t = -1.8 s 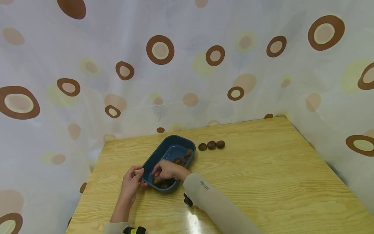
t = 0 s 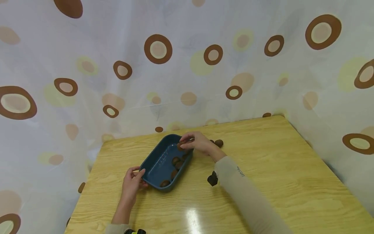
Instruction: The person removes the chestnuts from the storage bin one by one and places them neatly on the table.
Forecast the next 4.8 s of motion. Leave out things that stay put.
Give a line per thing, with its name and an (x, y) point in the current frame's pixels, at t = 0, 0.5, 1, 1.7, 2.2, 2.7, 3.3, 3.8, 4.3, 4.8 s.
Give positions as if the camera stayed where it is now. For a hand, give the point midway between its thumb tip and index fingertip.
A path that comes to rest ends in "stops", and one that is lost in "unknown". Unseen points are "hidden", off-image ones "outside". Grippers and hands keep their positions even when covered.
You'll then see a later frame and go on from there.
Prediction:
brown chestnut: (181, 146) (206, 136) (223, 135) (227, 140) (227, 142) stops
right hand: (186, 142) (210, 132) (226, 132) (231, 136) (230, 138) (229, 139) (230, 138) (217, 129) (188, 140) (172, 151)

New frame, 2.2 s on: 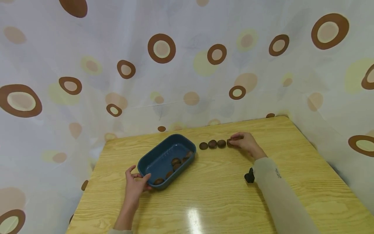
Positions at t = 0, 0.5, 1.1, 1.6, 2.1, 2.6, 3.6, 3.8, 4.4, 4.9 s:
brown chestnut: (176, 162) (176, 162) (176, 162) (176, 162) (176, 162) (176, 162) (169, 164) stops
right hand: (233, 139) (232, 140) (232, 139) (220, 129) (191, 140) (175, 151) (172, 162) stops

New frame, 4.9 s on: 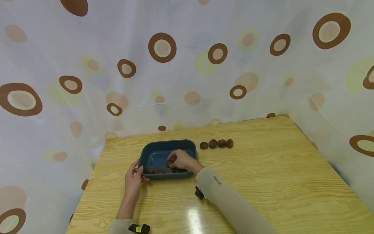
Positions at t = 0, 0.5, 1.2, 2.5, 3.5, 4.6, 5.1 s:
brown chestnut: (170, 164) (169, 163) (169, 163) (166, 157) (191, 139) (240, 134) (239, 141)
right hand: (173, 162) (173, 162) (173, 161) (170, 155) (195, 138) (243, 132) (241, 139)

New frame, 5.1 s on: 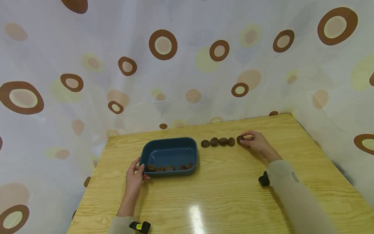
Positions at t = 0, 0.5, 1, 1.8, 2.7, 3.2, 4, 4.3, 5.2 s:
blue plastic storage bin: (169, 157) (169, 157) (168, 157) (168, 157) (168, 156) (168, 157) (171, 163) (172, 164) (174, 163)
right hand: (243, 137) (241, 138) (241, 138) (242, 138) (228, 126) (208, 129) (179, 146) (172, 156) (170, 169)

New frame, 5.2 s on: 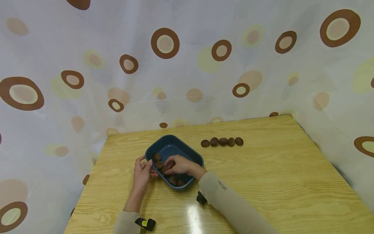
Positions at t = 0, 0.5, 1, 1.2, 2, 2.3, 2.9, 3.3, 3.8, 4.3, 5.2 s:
brown chestnut: (165, 171) (166, 171) (166, 170) (166, 168) (179, 153) (185, 150) (202, 143) (206, 145) (207, 150) stops
right hand: (170, 168) (170, 169) (170, 168) (170, 166) (182, 152) (189, 149) (206, 142) (211, 144) (211, 148) stops

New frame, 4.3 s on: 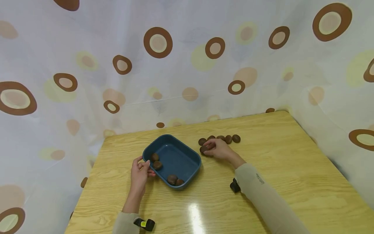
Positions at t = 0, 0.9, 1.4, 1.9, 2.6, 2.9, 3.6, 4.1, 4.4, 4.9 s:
right hand: (208, 148) (210, 147) (210, 143) (197, 138) (167, 156) (164, 161) (164, 165) (165, 165) (165, 165) (165, 159)

